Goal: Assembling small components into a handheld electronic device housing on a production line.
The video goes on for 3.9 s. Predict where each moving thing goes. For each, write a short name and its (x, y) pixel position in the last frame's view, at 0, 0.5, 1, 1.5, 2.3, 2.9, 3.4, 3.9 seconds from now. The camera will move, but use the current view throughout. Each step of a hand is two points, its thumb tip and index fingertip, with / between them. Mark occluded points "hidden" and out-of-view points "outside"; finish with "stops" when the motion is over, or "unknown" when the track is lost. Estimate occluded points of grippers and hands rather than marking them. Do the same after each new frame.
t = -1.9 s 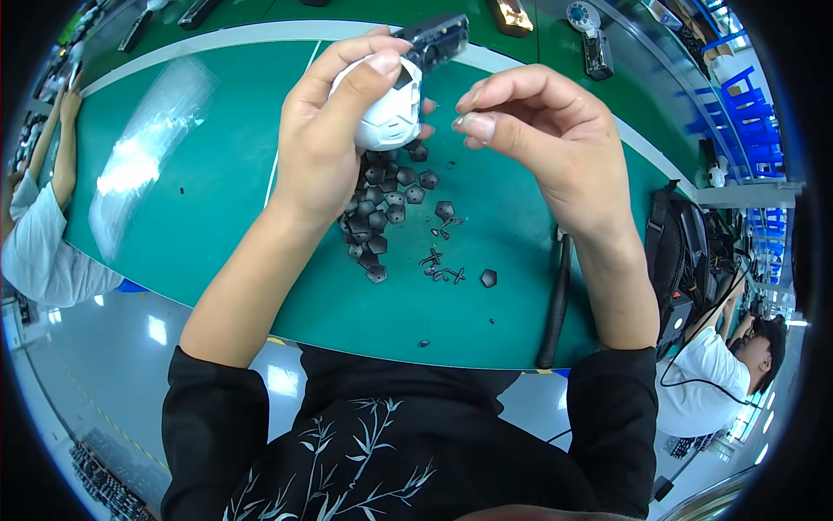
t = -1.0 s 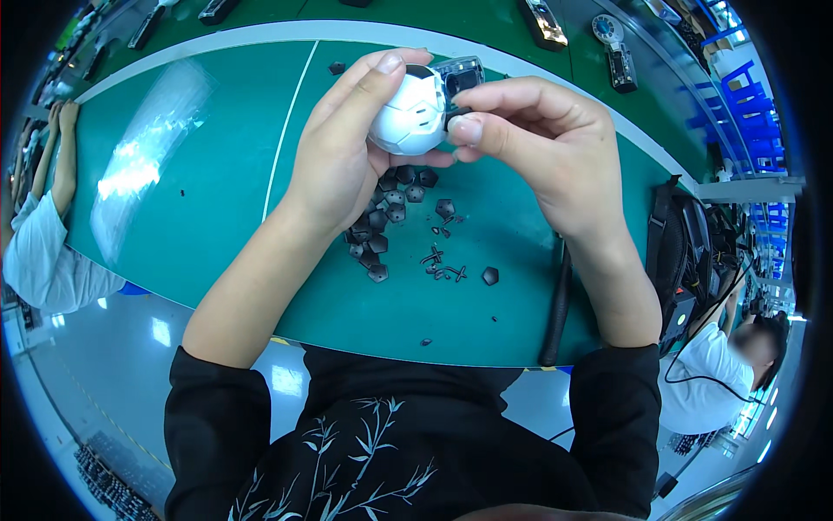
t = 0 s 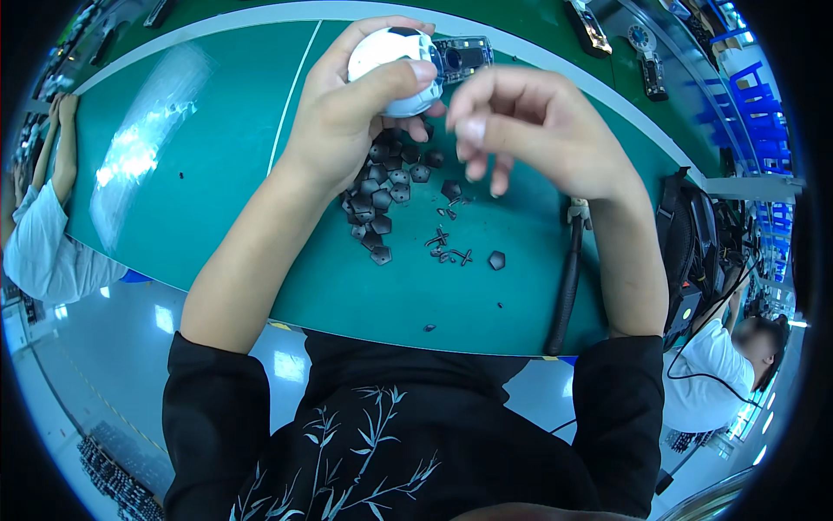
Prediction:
handheld fan with white ball head: (414, 68) (412, 55) (387, 67) (396, 96) (442, 153) (454, 162) (430, 162) (377, 147)
black pentagon piece: hidden hidden hidden (488, 64) (475, 116) (472, 102) hidden hidden
left hand: (433, 67)/(424, 29) (415, 54)/(403, 21) (398, 56)/(362, 9) (281, 18)/(348, 18) (403, 27)/(450, 28) (440, 83)/(464, 51) (450, 106)/(463, 48) (413, 97)/(438, 34)
right hand: (455, 129)/(445, 109) (445, 166)/(437, 150) (484, 170)/(468, 165) (496, 89)/(501, 32) (485, 121)/(484, 102) (485, 108)/(481, 105) (478, 103)/(469, 110) (471, 190)/(469, 181)

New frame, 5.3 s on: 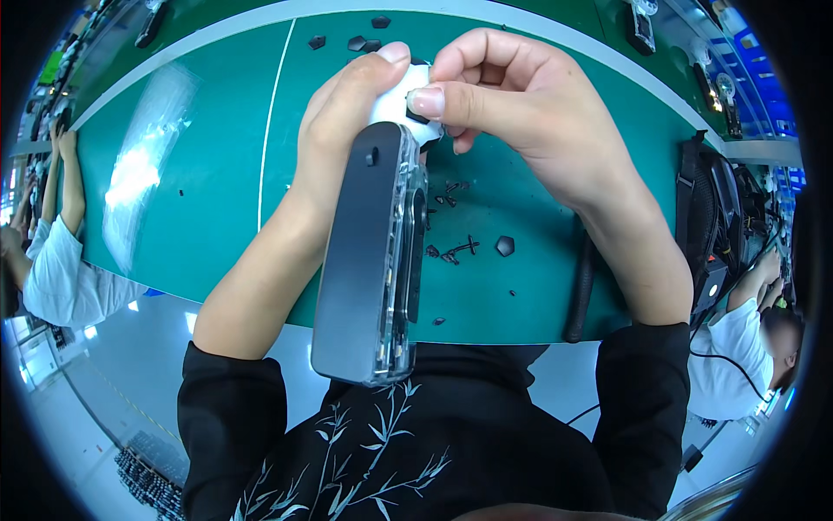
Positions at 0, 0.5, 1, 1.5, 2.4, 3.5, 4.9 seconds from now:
handheld fan with white ball head: (377, 221) (358, 204) (418, 176) outside outside stops
handheld fan with white ball head: hidden hidden hidden outside outside outside (309, 57)
black pentagon piece: (416, 112) (404, 96) hidden hidden hidden hidden hidden
left hand: (380, 51)/(422, 84) (393, 38)/(422, 77) (470, 102)/(443, 22) (354, 37)/(356, 9) unknown
right hand: (421, 104)/(424, 86) (425, 77)/(439, 40) (422, 117)/(419, 46) outside (520, 14)/outside outside (386, 34)/(389, 7)

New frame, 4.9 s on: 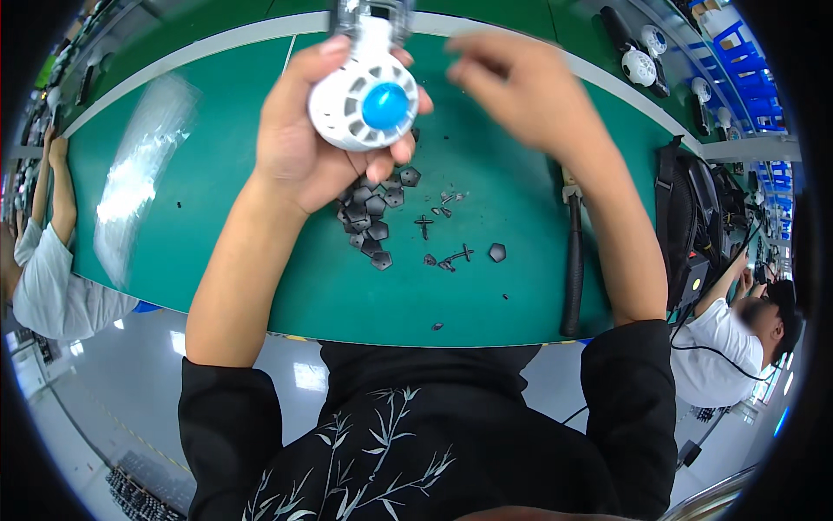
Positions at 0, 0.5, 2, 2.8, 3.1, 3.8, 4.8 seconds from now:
handheld fan with white ball head: (366, 76) (369, 73) (335, 66) (360, 68) (382, 77) (392, 90) (383, 83)
black pentagon piece: hidden hidden (471, 95) (457, 79) (425, 110) hidden hidden
left hand: (345, 38)/(419, 70) (291, 30)/(406, 52) (278, 26)/(380, 37) (317, 22)/(387, 46) (358, 47)/(397, 61) (422, 102)/(427, 80) (393, 77)/(406, 66)
right hand: (470, 73)/(471, 43) (423, 140)/(418, 125) (488, 91)/(458, 79) (463, 69)/(438, 50) (440, 110)/(431, 103) (438, 111)/(441, 116) (423, 177)/(414, 162)

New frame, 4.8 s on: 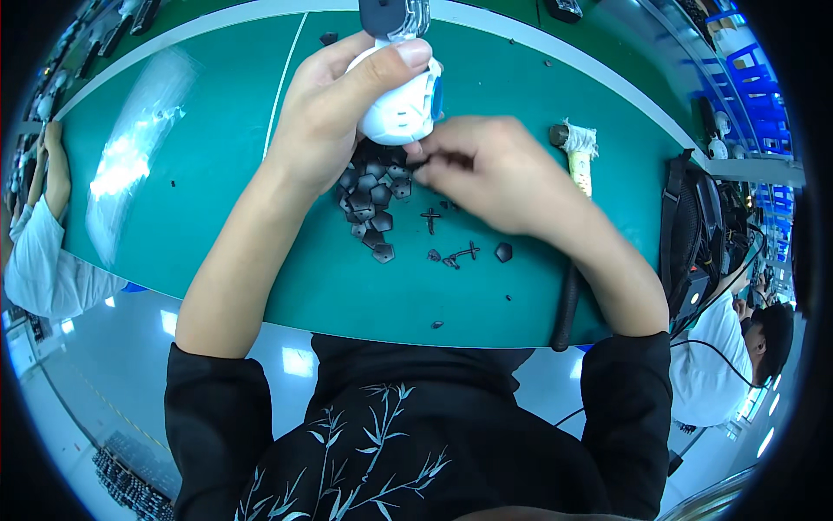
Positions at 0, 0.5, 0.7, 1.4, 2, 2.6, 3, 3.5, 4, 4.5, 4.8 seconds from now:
handheld fan with white ball head: (397, 68) (393, 62) (401, 64) (415, 75) (385, 66) (412, 81) (429, 90) (447, 108) (386, 59) (380, 39) (346, 38)
black pentagon piece: hidden (477, 83) (484, 64) (430, 90) (424, 78) (418, 65) (445, 67) (470, 77) hidden hidden hidden
black pentagon piece: hidden hidden hidden hidden (403, 194) (436, 169) (480, 138) (461, 142) hidden hidden hidden
left hand: (415, 56)/(427, 49) (395, 31)/(426, 33) (408, 42)/(410, 14) (436, 95)/outside (408, 83)/(407, 2) (392, 56)/(448, 8) (421, 71)/(463, 20) (473, 141)/(498, 55) (393, 56)/outside (429, 71)/outside (323, 4)/outside
right hand: (433, 168)/(424, 152) (490, 84)/(470, 77) (490, 72)/(475, 63) (456, 112)/(451, 97) (427, 200)/(419, 185) (486, 138)/(474, 130) (494, 144)/(480, 109) (476, 148)/(483, 101) (434, 158)/(430, 140) (432, 158)/(427, 145) (437, 148)/(429, 136)

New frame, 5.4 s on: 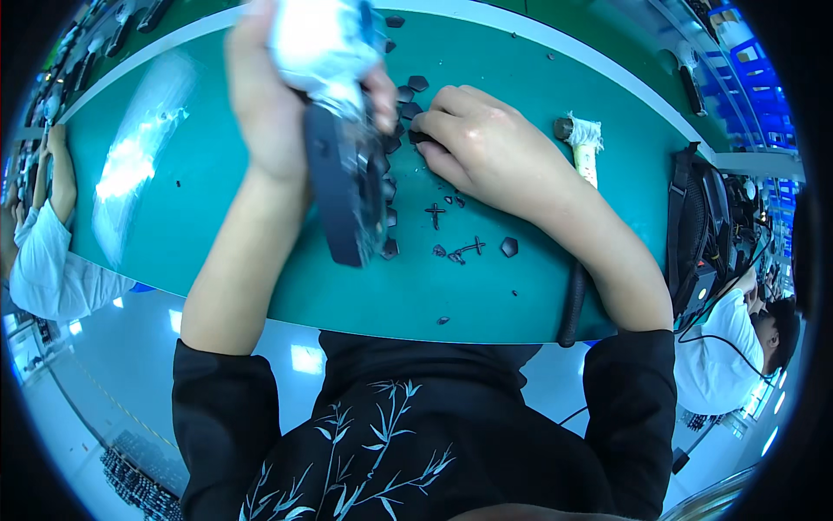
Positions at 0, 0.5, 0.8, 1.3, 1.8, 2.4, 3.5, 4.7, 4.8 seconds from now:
handheld fan with white ball head: (338, 117) (397, 145) (425, 159) (431, 163) (421, 163) (417, 159) (313, 203) (349, 200) (382, 190)
black pentagon piece: (419, 137) (454, 116) (487, 97) (454, 102) (438, 98) hidden hidden hidden hidden
left hand: (257, 1)/(400, 28) (364, 29)/(434, 59) (405, 61)/(443, 71) (431, 76)/(448, 57) (437, 85)/(449, 54) (423, 124)/(449, 49) (363, 32)/(412, 79) (415, 35)/(436, 67) (412, 36)/(442, 61)
right hand: (438, 142)/(431, 131) (461, 111)/(463, 97) (487, 87)/(494, 96) (467, 100)/(492, 110) (475, 97)/(479, 103) (437, 96)/(422, 75) (440, 112)/(459, 124) (419, 138)/(409, 97) (427, 136)/(413, 92)

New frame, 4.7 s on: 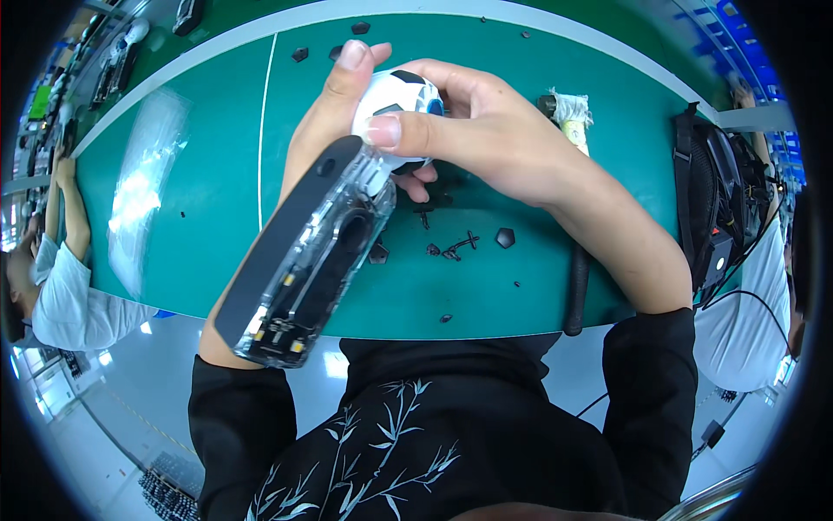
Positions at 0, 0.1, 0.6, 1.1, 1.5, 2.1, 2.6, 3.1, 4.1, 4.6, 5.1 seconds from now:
handheld fan with white ball head: (332, 215) (361, 201) (403, 168) (413, 182) (410, 175) (408, 165) (474, 19) outside stops
handheld fan with white ball head: hidden hidden hidden hidden hidden hidden outside outside (483, 91) (331, 106) (332, 143)
black pentagon piece: (387, 113) (399, 118) (413, 114) (427, 111) (436, 107) (425, 132) hidden hidden hidden hidden hidden
left hand: (358, 48)/(400, 70) (354, 51)/(404, 63) (378, 85)/(419, 45) (382, 79)/(429, 58) (446, 152)/(416, 50) (462, 186)/(418, 41) (410, 114)/(365, 18) (393, 85)/(379, 37) (330, 47)/(455, 74) (277, 48)/(376, 26) (357, 92)/(422, 35)
right hand: (377, 149)/(372, 107) (386, 145)/(375, 101) (418, 126)/(398, 45) (422, 126)/(402, 64) (422, 126)/(395, 43) (412, 148)/(406, 38) outside outside (490, 58)/(481, 36) (515, 178)/(494, 158) (524, 232)/(511, 227)

